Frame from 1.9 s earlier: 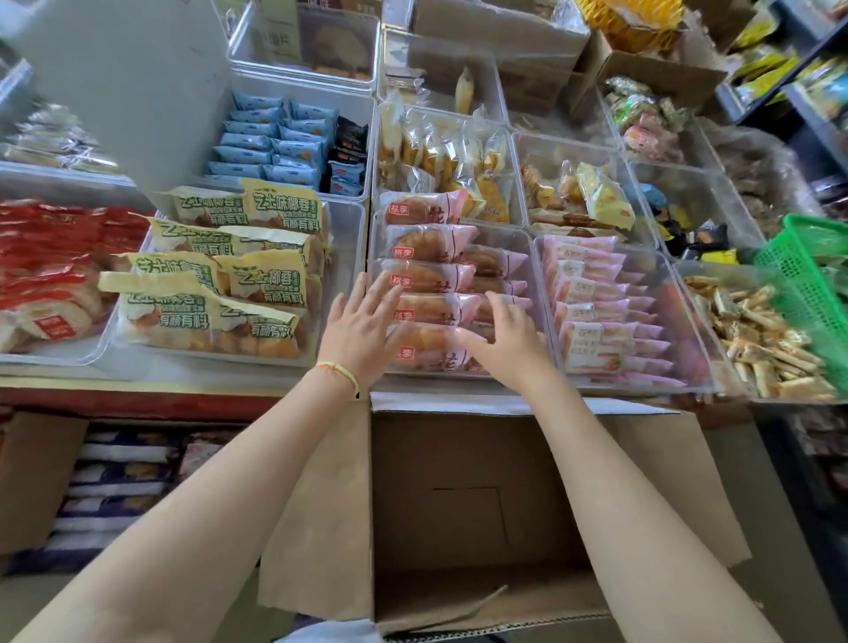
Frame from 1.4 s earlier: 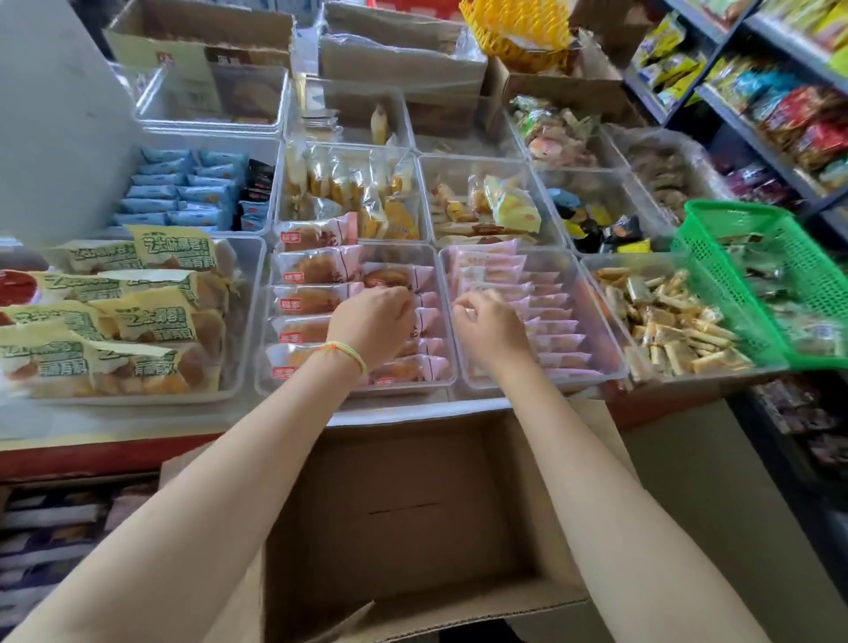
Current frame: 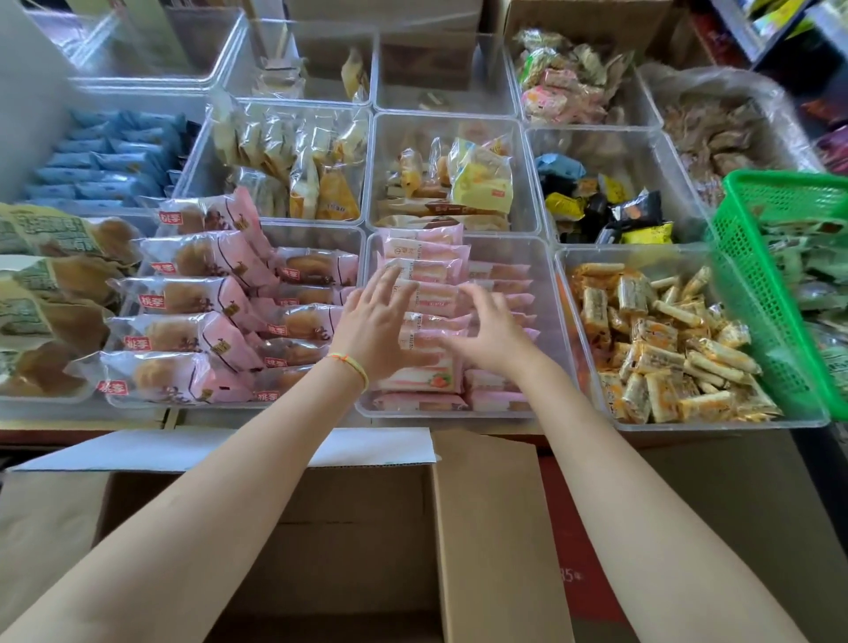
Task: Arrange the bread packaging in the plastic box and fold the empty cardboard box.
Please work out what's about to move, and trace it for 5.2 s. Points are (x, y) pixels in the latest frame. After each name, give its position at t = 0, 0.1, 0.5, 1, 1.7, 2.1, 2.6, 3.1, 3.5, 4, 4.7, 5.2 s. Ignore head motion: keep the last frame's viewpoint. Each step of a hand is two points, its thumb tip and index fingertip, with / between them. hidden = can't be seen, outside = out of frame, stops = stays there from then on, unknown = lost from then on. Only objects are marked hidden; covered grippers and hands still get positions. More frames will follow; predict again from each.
pink strawberry toast packet: (421, 361) (421, 361) (421, 361) (421, 361) (421, 361) (421, 361) (421, 361) (421, 361) (416, 344) (418, 358) (417, 355) (417, 349)
pink strawberry toast packet: (427, 322) (427, 322) (427, 322) (427, 322) (427, 322) (427, 322) (427, 322) (427, 322) (419, 312) (424, 320) (421, 314) (419, 301)
left hand: (439, 353)/(415, 277) (444, 353)/(426, 267) (392, 290)/(370, 258) (412, 284)/(384, 243) (412, 284)/(390, 246) (401, 288)/(378, 236) (408, 295)/(386, 243) (431, 342)/(424, 275) (411, 367)/(415, 273) (431, 373)/(428, 292) (419, 349)/(432, 289) (425, 348)/(431, 276)
right hand: (435, 332)/(457, 286) (455, 303)/(478, 268) (440, 293)/(474, 268) (448, 263)/(453, 264) (438, 259)/(449, 257) (401, 258)/(397, 238) (444, 264)/(453, 240) (406, 361)/(432, 282) (420, 366)/(435, 282) (455, 297)/(480, 264) (458, 276)/(464, 281) (459, 293)/(457, 297)

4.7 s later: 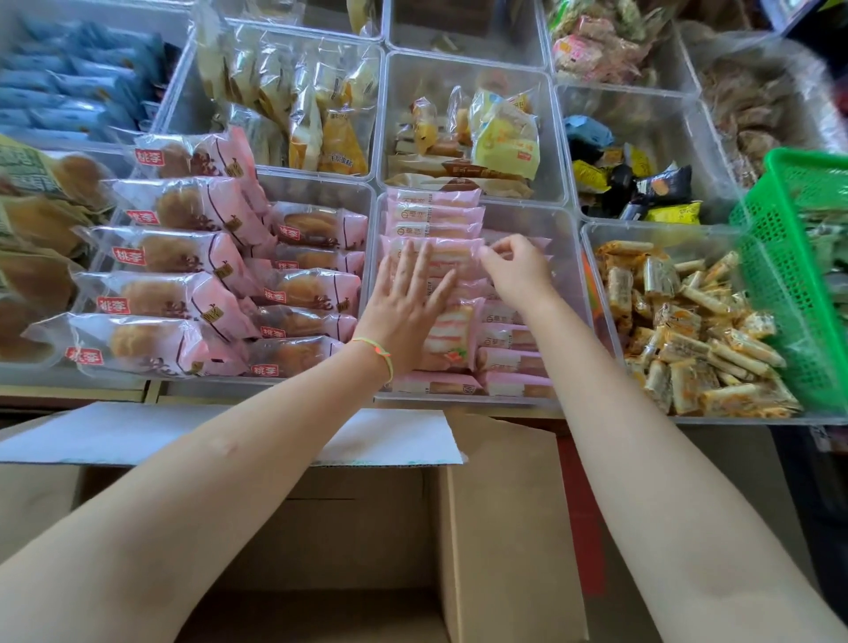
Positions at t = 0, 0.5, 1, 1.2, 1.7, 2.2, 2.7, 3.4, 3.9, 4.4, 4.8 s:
pink strawberry toast packet: (435, 333) (435, 325) (434, 334) (432, 335) (428, 332) (430, 336) (431, 337) (430, 325) (435, 307) stops
pink strawberry toast packet: (437, 288) (436, 273) (437, 279) (436, 282) (430, 283) hidden hidden hidden hidden (441, 271) (442, 272)
pink strawberry toast packet: (433, 198) (433, 198) (433, 198) (433, 198) (433, 198) (432, 196) (428, 199) (422, 195) (423, 183) (434, 185) (434, 185)
left hand: (433, 325)/(453, 260) (440, 324)/(453, 245) (447, 330)/(457, 265) (420, 326)/(446, 264) (437, 346)/(414, 237) (453, 340)/(456, 256) (441, 341)/(462, 258) (446, 330)/(468, 248) (447, 303)/(465, 237) (432, 344)/(457, 239) (448, 337)/(453, 227)
right hand: (482, 247)/(487, 253) (483, 266)/(480, 270) (455, 319)/(475, 313) (457, 325)/(480, 306) (421, 346)/(450, 239) (448, 221)/(437, 199) (390, 216)/(431, 209) (390, 204)/(413, 195) (410, 192)/(416, 174) (452, 328)/(472, 306) (495, 218)/(504, 217)

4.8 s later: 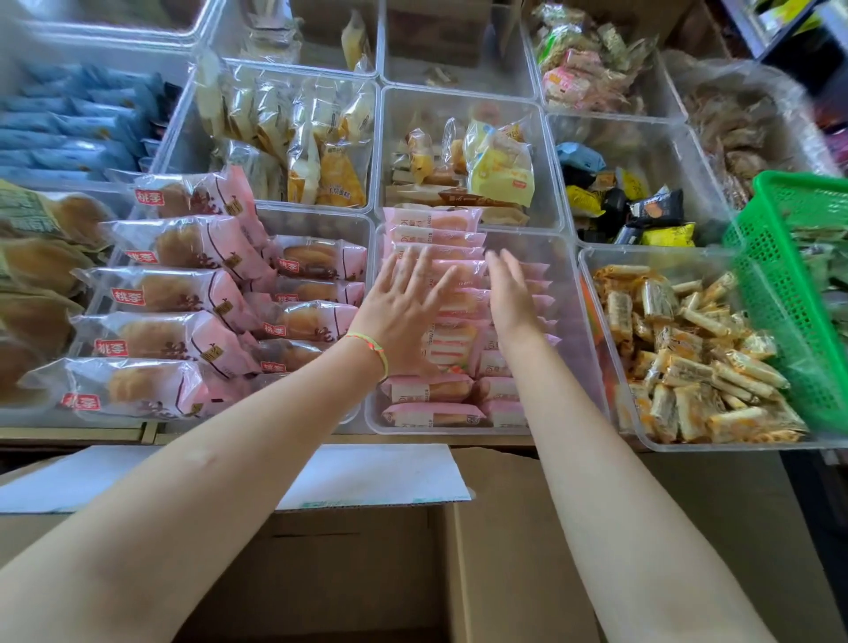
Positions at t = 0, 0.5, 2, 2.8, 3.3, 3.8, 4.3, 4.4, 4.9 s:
left hand: (449, 368)/(452, 258) (435, 362)/(463, 268) (439, 346)/(430, 267) (390, 353)/(364, 306) (396, 330)/(381, 305) (380, 283)/(380, 282) (364, 294)/(371, 292) (382, 308)/(373, 311) (390, 331)/(380, 329)
right hand: (493, 249)/(502, 246) (467, 216)/(449, 233) (467, 247)/(474, 270) (437, 351)/(476, 306) (449, 348)/(464, 318) (449, 338)/(469, 339) (458, 338)/(469, 335) (462, 337)/(473, 331) (447, 346)/(463, 335)

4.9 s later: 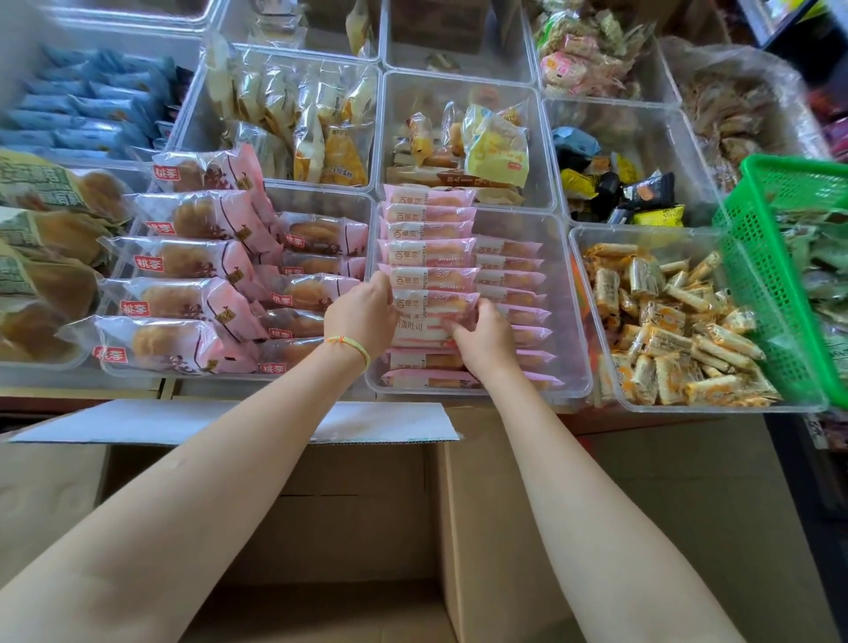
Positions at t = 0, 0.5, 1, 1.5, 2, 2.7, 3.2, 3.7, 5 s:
left hand: (390, 300)/(381, 297) (439, 332)/(431, 242) (443, 320)/(441, 245) (456, 295)/(453, 234) (466, 310)/(457, 236) (468, 298)/(453, 223) (464, 318)/(452, 256) (490, 363)/(490, 366) (510, 330)/(504, 319)
right hand: (443, 314)/(458, 306) (459, 271)/(458, 228) (459, 262)/(463, 266) (475, 230)/(471, 233) (498, 201)/(487, 224) (494, 183)/(477, 205) (478, 297)/(486, 267) (536, 340)/(521, 333) (544, 330)/(532, 327)

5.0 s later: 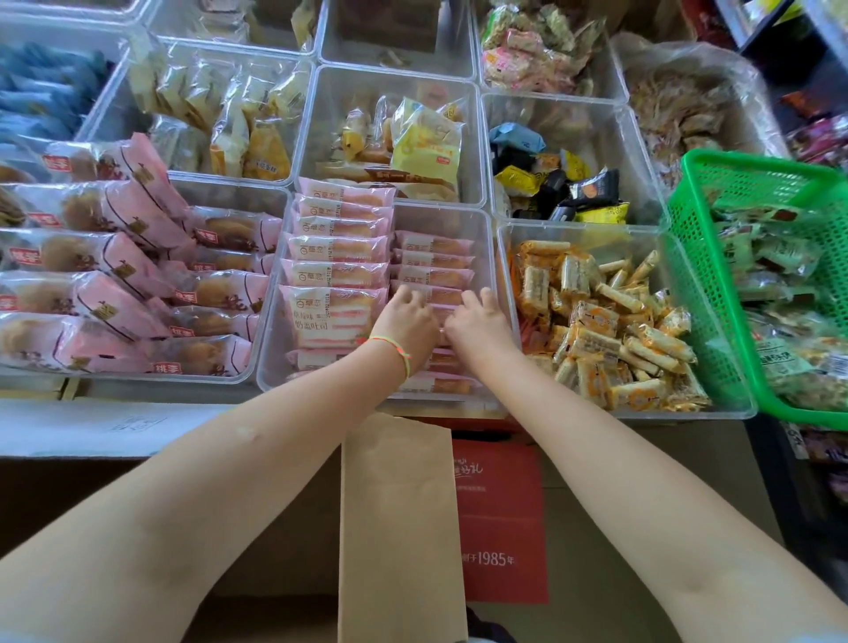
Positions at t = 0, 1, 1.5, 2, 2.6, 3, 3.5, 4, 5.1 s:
left hand: (422, 329)/(421, 318) (413, 321)/(408, 315) (421, 324)/(408, 325) (395, 303)/(395, 251) (295, 306)/(270, 251) (272, 293)/(278, 295) (267, 287)/(280, 292) (315, 271)/(298, 219) (311, 222)/(294, 184)
right hand: (464, 330)/(456, 327) (472, 323)/(463, 317) (453, 316)/(449, 307) (414, 288)/(419, 256) (370, 325)/(382, 315) (377, 328)/(377, 323) (398, 318)/(390, 311) (368, 262)/(375, 231) (375, 214)/(367, 219)

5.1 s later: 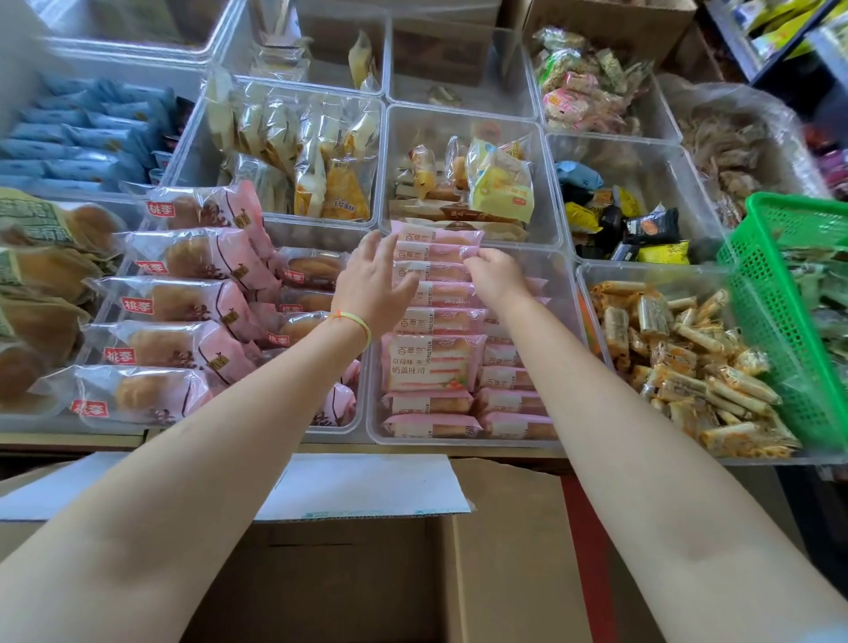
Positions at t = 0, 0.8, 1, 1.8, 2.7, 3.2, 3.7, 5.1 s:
empty cardboard box: (318, 577) (318, 577) (318, 577) (318, 577) (318, 577) (318, 577) (318, 577) (254, 616)
left hand: (413, 268)/(392, 230) (419, 264)/(398, 227) (417, 262)/(392, 225) (411, 275)/(392, 238) (433, 350)/(424, 289) (401, 364)/(402, 339) outside outside
right hand: (473, 260)/(459, 263) (467, 254)/(471, 218) (473, 252)/(477, 224) (476, 264)/(472, 234) (454, 310)/(483, 269) (484, 342)/(500, 306) outside outside

